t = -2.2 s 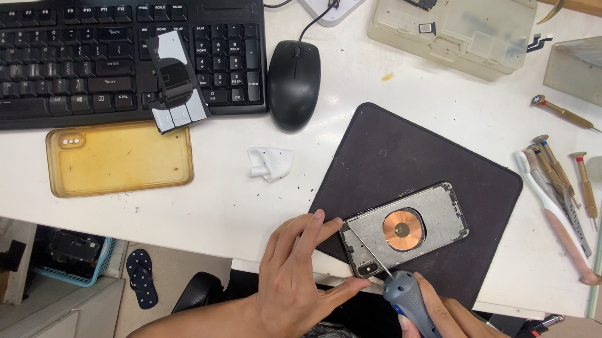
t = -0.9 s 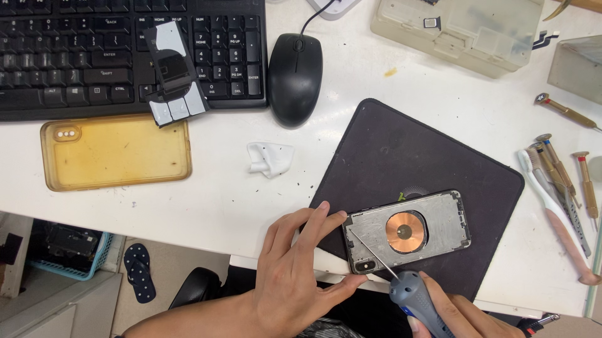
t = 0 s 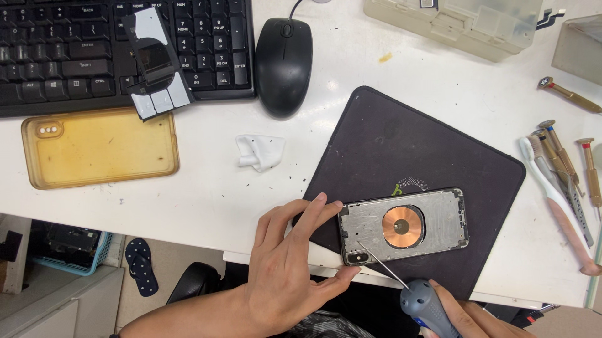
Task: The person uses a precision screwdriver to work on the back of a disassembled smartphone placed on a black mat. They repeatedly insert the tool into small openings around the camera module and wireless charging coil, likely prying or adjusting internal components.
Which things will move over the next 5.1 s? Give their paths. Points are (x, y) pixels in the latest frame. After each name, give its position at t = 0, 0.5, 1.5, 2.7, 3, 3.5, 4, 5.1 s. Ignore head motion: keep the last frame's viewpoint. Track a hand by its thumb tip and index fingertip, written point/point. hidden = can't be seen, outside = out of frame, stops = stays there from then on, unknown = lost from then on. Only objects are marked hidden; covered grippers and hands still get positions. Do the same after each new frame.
disassembled smartphone with copper coil: (404, 226) (404, 226) (404, 227) (403, 226) (403, 226) (403, 228) (405, 227) (428, 217)
grey electric precision screwdriver: (424, 306) (429, 306) (434, 309) (423, 307) (420, 306) (418, 302) (415, 294) (442, 279)
left hand: (353, 269)/(316, 199) (352, 268)/(317, 198) (353, 269)/(320, 199) (353, 268)/(318, 199) (353, 268)/(318, 199) (352, 270)/(318, 199) (350, 267)/(320, 197) (364, 238)/(381, 172)
right hand: (430, 327)/(434, 282) (438, 327)/(443, 280) (440, 329)/(449, 285) (429, 320)/(435, 279) (423, 323)/(431, 281) (418, 319)/(432, 272) (416, 310)/(431, 272) (444, 300)/(450, 260)

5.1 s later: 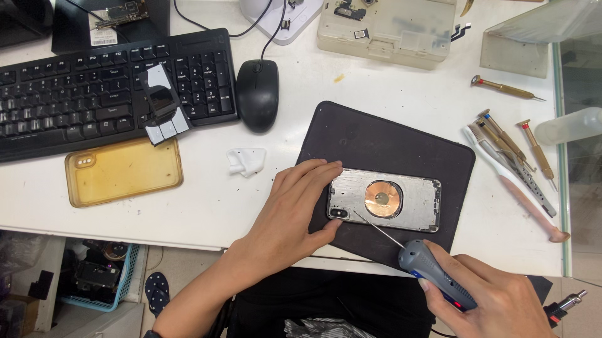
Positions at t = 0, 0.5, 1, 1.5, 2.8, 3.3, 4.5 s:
left hand: (338, 226)/(339, 168) (339, 225)/(338, 166) (338, 224)/(337, 165) (338, 224)/(337, 166) (337, 223)/(336, 164) (333, 221)/(338, 163) (326, 223)/(333, 168)

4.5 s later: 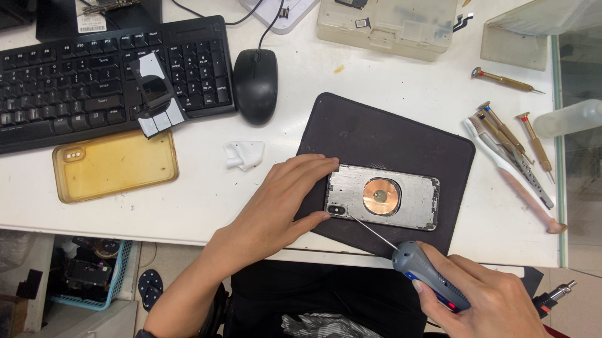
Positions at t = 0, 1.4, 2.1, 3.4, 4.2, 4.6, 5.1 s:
grey electric precision screwdriver: (420, 269) (410, 272) (406, 272) (396, 267) (402, 285) (405, 311) (406, 303)
left hand: (327, 220)/(334, 164) (327, 219)/(333, 163) (327, 219)/(332, 163) (327, 221)/(331, 166) (357, 252)/(371, 246) (387, 261)/(396, 260) (232, 187)/(248, 181)
right hand: (425, 287)/(427, 249) (415, 294)/(420, 254) (412, 292)/(417, 250) (401, 289)/(403, 245) (414, 296)/(394, 259) (430, 319)/(380, 290) (426, 311)/(392, 283)

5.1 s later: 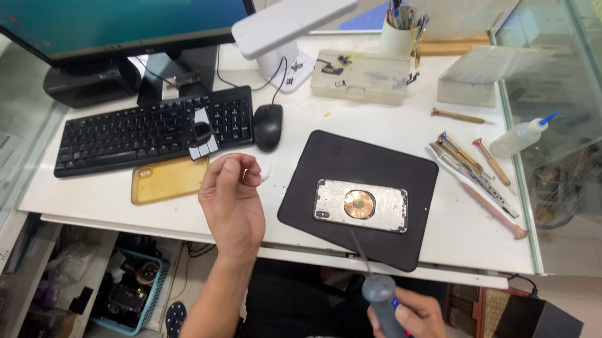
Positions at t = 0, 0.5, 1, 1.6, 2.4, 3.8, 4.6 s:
disassembled smartphone with copper coil: (360, 205) (360, 205) (360, 205) (342, 185) (336, 204) stops
grey electric precision screwdriver: (384, 301) (404, 280) (427, 253) (441, 240) (438, 249) (418, 236) (415, 237)
left hand: (232, 167)/(240, 164) (243, 194)/(241, 193) (302, 221)/(299, 184) (366, 216)/(328, 170) (362, 218)/(347, 174) (364, 214)/(362, 183) (364, 216)/(362, 184)
right hand: (398, 305)/(373, 286) (415, 285)/(403, 266) (431, 268)/(437, 240) (441, 248)/(443, 224) (438, 259)/(445, 231) (413, 248)/(427, 220) (410, 250)/(423, 221)

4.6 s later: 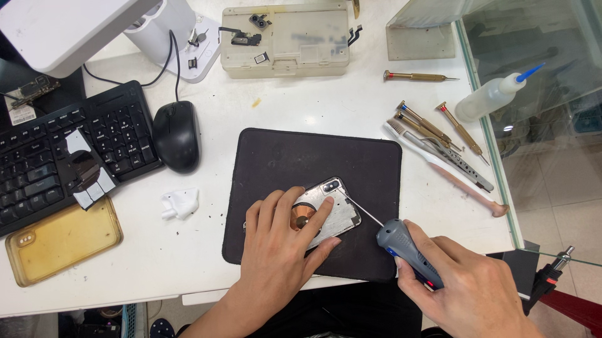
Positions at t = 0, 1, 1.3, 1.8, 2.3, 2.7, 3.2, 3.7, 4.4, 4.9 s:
disassembled smartphone with copper coil: (304, 215) (304, 216) (304, 215) (317, 231) (338, 254) stops
grey electric precision screwdriver: (404, 247) (404, 243) (406, 247) (423, 251) (399, 269) (395, 268) (394, 267) (393, 265) stops
left hand: (338, 245)/(329, 204) (338, 245)/(329, 206) (338, 245)/(329, 204) (352, 249)/(317, 207) (350, 255)/(327, 215) (344, 248)/(337, 212) (343, 245)/(330, 212) stops
right hand: (399, 265)/(410, 223) (397, 258)/(411, 216) (399, 264)/(412, 220) (418, 264)/(428, 226) (400, 285)/(411, 247) (397, 285)/(409, 247) (397, 286)/(407, 247) (396, 283)/(405, 244) (397, 282)/(405, 241) (396, 281)/(403, 240)

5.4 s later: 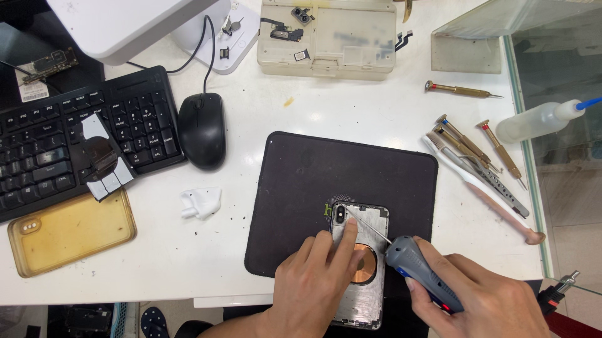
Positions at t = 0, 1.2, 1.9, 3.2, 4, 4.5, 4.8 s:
disassembled smartphone with copper coil: (357, 265) (319, 250) (331, 218) (331, 208) stops
grey electric precision screwdriver: (415, 266) (455, 260) (459, 270) (463, 289) (458, 291) stops
left hand: (363, 257)/(351, 224) (284, 245)/(350, 234) (306, 277)/(340, 232) (322, 275)/(322, 223) stops
right hand: (420, 288)/(425, 245) (454, 276)/(463, 240) (473, 295)/(462, 245) (478, 310)/(460, 261) (472, 314)/(458, 267) (474, 315)/(460, 270) (470, 320)/(460, 271)

